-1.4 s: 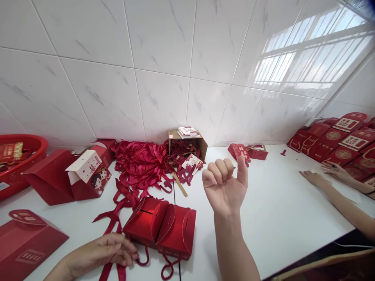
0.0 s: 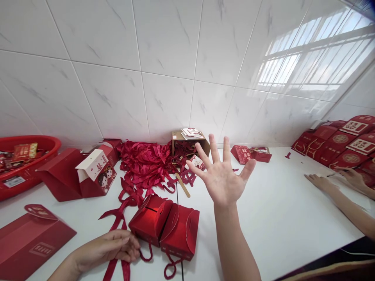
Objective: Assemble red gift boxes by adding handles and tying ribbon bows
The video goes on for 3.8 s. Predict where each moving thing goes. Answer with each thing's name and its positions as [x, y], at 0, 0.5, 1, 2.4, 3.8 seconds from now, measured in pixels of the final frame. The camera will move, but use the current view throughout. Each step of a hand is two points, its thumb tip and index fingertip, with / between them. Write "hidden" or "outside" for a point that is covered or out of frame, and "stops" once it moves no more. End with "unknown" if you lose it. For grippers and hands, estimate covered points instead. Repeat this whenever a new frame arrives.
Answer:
left hand: [131, 238]/[139, 248] [132, 239]/[140, 248] [130, 243]/[139, 248] [128, 247]/[141, 246] [119, 240]/[119, 223]

